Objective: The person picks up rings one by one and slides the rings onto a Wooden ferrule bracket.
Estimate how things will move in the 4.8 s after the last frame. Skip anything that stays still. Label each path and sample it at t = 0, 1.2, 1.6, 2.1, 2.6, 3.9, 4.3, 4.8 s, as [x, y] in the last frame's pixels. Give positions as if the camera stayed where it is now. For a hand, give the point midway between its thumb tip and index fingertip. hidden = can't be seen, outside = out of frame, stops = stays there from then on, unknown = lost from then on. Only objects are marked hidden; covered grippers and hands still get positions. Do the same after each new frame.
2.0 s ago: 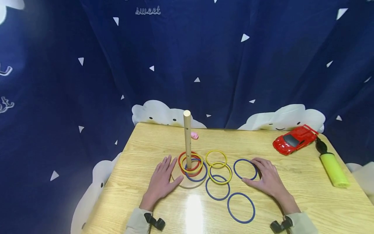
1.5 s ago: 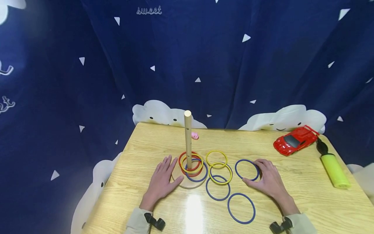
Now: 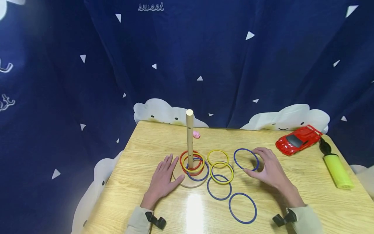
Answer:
blue plastic ring: [246, 160] [227, 126] [219, 117] [198, 116] [194, 134] [195, 171] stops
right hand: [250, 161] [232, 128] [224, 118] [204, 118] [199, 135] [211, 177] [233, 189] [240, 199]

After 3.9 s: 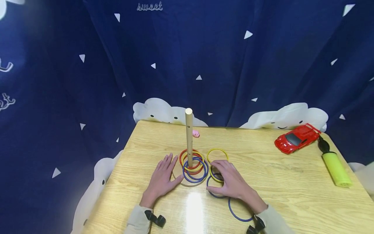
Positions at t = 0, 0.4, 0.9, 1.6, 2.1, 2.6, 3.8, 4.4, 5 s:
blue plastic ring: [242, 207] [242, 207] [242, 207] [243, 205] [244, 204] [245, 191] [227, 129] [195, 118] [190, 138]
right hand: [210, 175] [233, 187] [239, 198] [244, 204] [245, 204] [247, 192] [232, 130] [201, 119] [196, 138]

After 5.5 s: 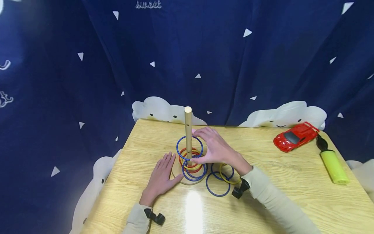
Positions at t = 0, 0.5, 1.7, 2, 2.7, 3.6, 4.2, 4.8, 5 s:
blue plastic ring: [190, 148] [186, 157] [186, 164] stops
yellow plastic ring: [231, 173] [231, 173] [231, 173] [231, 173] [231, 172] [237, 175] [239, 172] [240, 160] [239, 156]
right hand: [194, 147] [189, 156] [223, 162] [229, 167] [233, 173] [240, 176] [243, 172] [244, 162] [243, 158]

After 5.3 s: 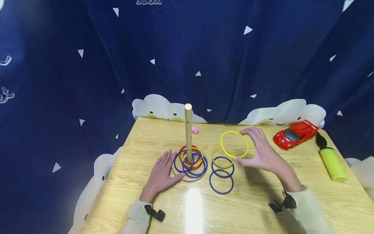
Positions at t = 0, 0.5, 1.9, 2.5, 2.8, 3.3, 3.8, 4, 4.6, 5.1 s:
yellow plastic ring: [234, 144] [224, 130] [192, 121] [193, 138] [193, 145] [191, 153] stops
right hand: [239, 147] [229, 133] [197, 123] [197, 139] [197, 146] [202, 151] [222, 155] [224, 156] [226, 159] [225, 159]

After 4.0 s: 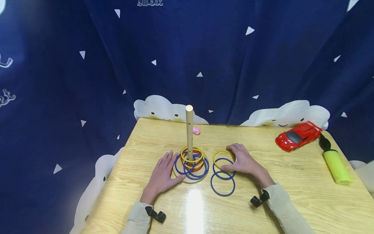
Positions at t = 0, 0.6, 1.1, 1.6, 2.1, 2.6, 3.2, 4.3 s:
yellow plastic ring: [224, 161] [224, 161] [224, 161] [226, 160] [226, 156] [228, 144] [224, 123] [202, 104]
right hand: [225, 157] [227, 160] [227, 161] [228, 160] [229, 156] [231, 145] [228, 125] [207, 106]

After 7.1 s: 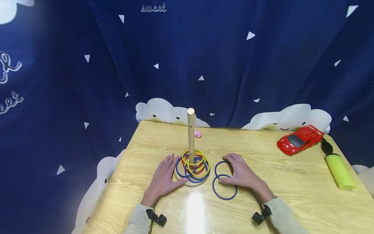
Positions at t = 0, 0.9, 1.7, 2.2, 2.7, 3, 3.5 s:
blue plastic ring: [226, 172] [227, 172] [228, 170] [228, 166] [228, 158] [227, 151] [224, 134]
right hand: [222, 168] [227, 172] [228, 171] [229, 167] [228, 159] [227, 151] [225, 135]

